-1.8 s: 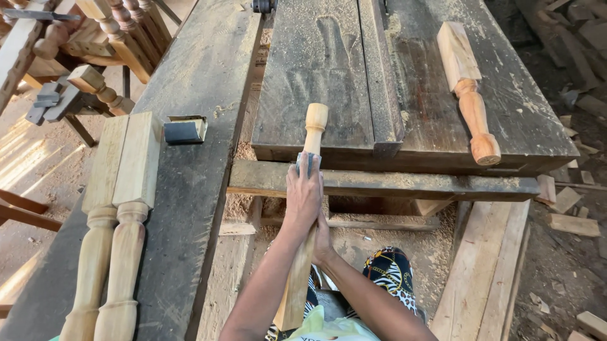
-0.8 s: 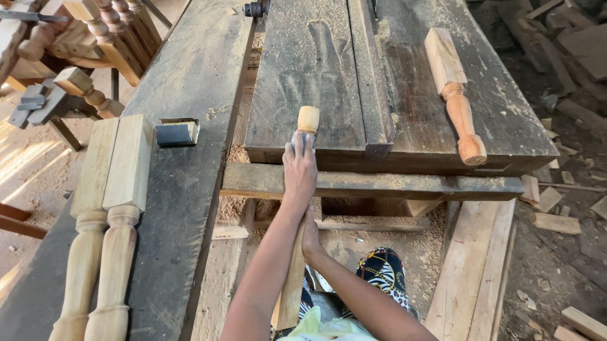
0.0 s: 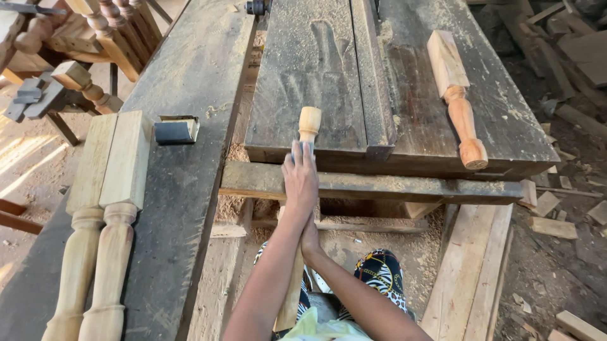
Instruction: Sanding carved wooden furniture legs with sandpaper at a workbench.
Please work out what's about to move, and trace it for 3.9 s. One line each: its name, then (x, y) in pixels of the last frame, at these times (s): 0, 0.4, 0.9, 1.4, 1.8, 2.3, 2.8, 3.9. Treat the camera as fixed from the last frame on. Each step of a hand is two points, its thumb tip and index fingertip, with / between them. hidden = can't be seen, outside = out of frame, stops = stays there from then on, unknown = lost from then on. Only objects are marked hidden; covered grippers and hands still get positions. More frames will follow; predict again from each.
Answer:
small gray sandpaper piece: (303, 150) (304, 151) (303, 142) (302, 140) (301, 145) (298, 151) (296, 161) (307, 138)
left hand: (311, 159)/(302, 142) (312, 161)/(302, 144) (308, 154)/(300, 135) (306, 158)/(303, 134) (309, 162)/(306, 138) (305, 170)/(302, 146) (305, 177)/(301, 153) (313, 153)/(309, 133)
right hand: (311, 210)/(297, 206) (313, 208)/(295, 205) (314, 208)/(295, 204) (313, 206)/(295, 203) (303, 211)/(295, 209) (294, 216)/(290, 210) (302, 213)/(297, 207) (319, 203)/(287, 206)

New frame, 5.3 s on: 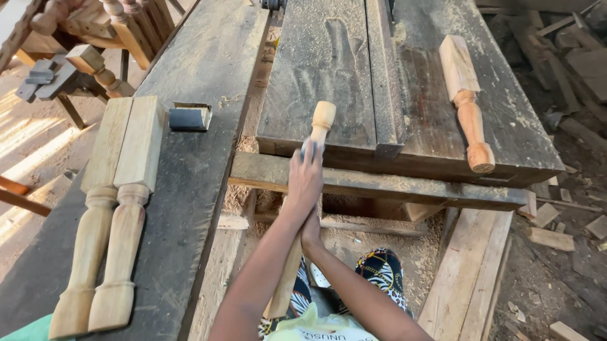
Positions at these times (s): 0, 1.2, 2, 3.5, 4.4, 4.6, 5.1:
small gray sandpaper piece: (309, 151) (309, 145) (289, 178) (279, 179) (312, 148) (315, 134) (314, 135)
left hand: (313, 170)/(315, 144) (312, 156)/(312, 140) (288, 189)/(285, 172) (281, 189)/(276, 173) (322, 165)/(321, 147) (324, 147)/(324, 133) (323, 149)/(322, 133)
right hand: (315, 202)/(307, 194) (324, 201)/(299, 201) (301, 160)/(307, 135) (301, 157)/(325, 128) (318, 157)/(315, 148) (305, 164)/(316, 149) (317, 162)/(315, 153)

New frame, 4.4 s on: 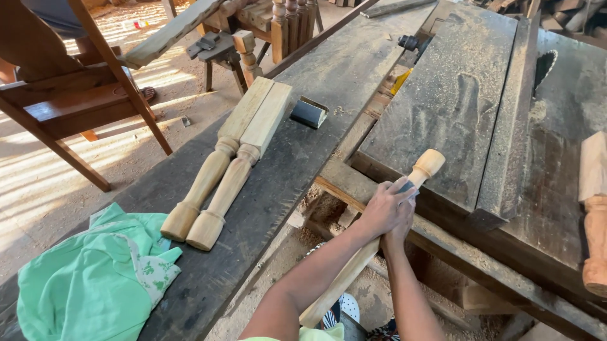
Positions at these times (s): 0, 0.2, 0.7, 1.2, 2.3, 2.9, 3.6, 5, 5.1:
small gray sandpaper piece: (406, 188) (413, 176) (412, 177) (409, 183) (411, 183) (414, 180) (410, 183) (440, 161) (436, 162)
left hand: (409, 208)/(415, 190) (417, 191)/(422, 179) (416, 193)/(421, 178) (411, 197)/(417, 185) (414, 198)/(420, 185) (417, 197)/(422, 182) (414, 199)/(419, 185) (442, 175)/(448, 161) (436, 178)/(442, 163)
right hand: (406, 198)/(405, 189) (391, 199)/(407, 191) (402, 202)/(403, 194) (390, 202)/(397, 197) (401, 204)/(400, 198) (390, 204)/(398, 199) (409, 204)/(403, 197) (411, 210)/(403, 201) (410, 209)/(399, 201)

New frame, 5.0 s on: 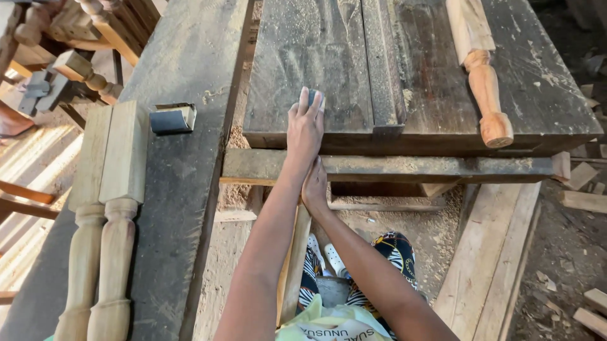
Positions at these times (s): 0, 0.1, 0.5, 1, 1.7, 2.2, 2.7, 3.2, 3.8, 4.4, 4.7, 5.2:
small gray sandpaper piece: (312, 98) (309, 102) (307, 96) (306, 95) (306, 102) (303, 100) (305, 95) (306, 93) (303, 111) (301, 110) (305, 93) (308, 92)
left hand: (321, 110)/(319, 94) (318, 116)/(314, 99) (318, 108)/(313, 88) (316, 108)/(311, 89) (311, 117)/(307, 97) (310, 115)/(305, 96) (310, 111)/(307, 91) (311, 108)/(308, 89) (309, 124)/(305, 106) (306, 126)/(302, 107) (311, 108)/(309, 88) (316, 112)/(314, 89)
right hand: (315, 158)/(308, 151) (315, 157)/(305, 153) (313, 157)/(304, 150) (314, 155)/(305, 149) (314, 154)/(304, 150) (315, 154)/(301, 152) (315, 153)/(301, 150) (316, 151)/(302, 149) (310, 152)/(303, 147) (300, 160)/(303, 150) (314, 154)/(303, 149) (314, 156)/(306, 152)

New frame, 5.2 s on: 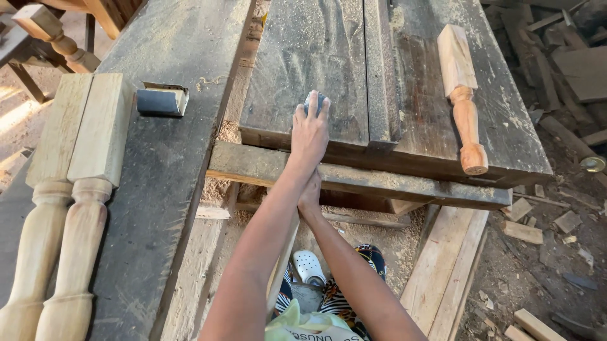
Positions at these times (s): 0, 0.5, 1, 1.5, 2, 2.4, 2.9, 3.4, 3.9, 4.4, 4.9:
small gray sandpaper piece: (317, 101) (316, 98) (316, 99) (314, 100) (315, 98) (311, 116) (296, 103) (302, 122) (313, 107) (309, 112) (310, 111)
left hand: (320, 123)/(323, 99) (320, 116)/(323, 95) (321, 115)/(323, 96) (320, 115)/(319, 97) (319, 111)/(321, 93) (314, 133)/(316, 114) (294, 110)/(294, 97) (308, 136)/(305, 120) (321, 124)/(320, 105) (312, 133)/(314, 109) (313, 130)/(315, 108)
right hand: (309, 165)/(300, 159) (312, 163)/(300, 155) (315, 162)/(301, 155) (317, 162)/(298, 160) (317, 162)/(298, 159) (309, 165)/(305, 156) (304, 167)/(300, 166) (308, 158)/(296, 152) (300, 159)/(292, 161) (303, 159)/(287, 163) (305, 159)/(297, 154)

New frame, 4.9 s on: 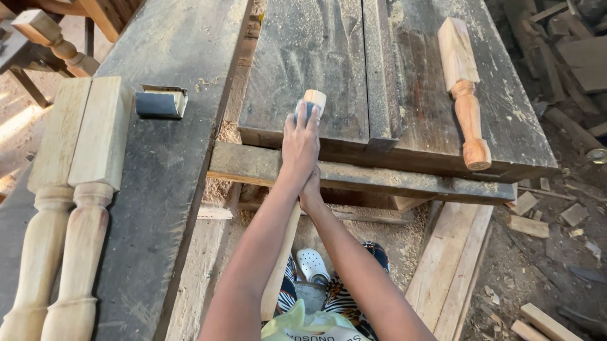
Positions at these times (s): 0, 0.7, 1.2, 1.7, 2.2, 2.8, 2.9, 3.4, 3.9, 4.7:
small gray sandpaper piece: (308, 111) (312, 93) (310, 94) (309, 93) (311, 94) (310, 94) (308, 101) (303, 99) (306, 96) (301, 117)
left hand: (312, 130)/(313, 107) (317, 103)/(316, 87) (316, 109)/(315, 91) (313, 114)/(315, 88) (318, 116)/(320, 91) (314, 114)/(316, 91) (316, 121)/(314, 96) (311, 115)/(311, 95) (314, 113)/(315, 92) (305, 145)/(310, 119)
right hand: (305, 159)/(297, 154) (315, 155)/(296, 167) (315, 155)/(298, 155) (308, 156)/(300, 150) (307, 159)/(297, 157) (311, 156)/(299, 152) stops

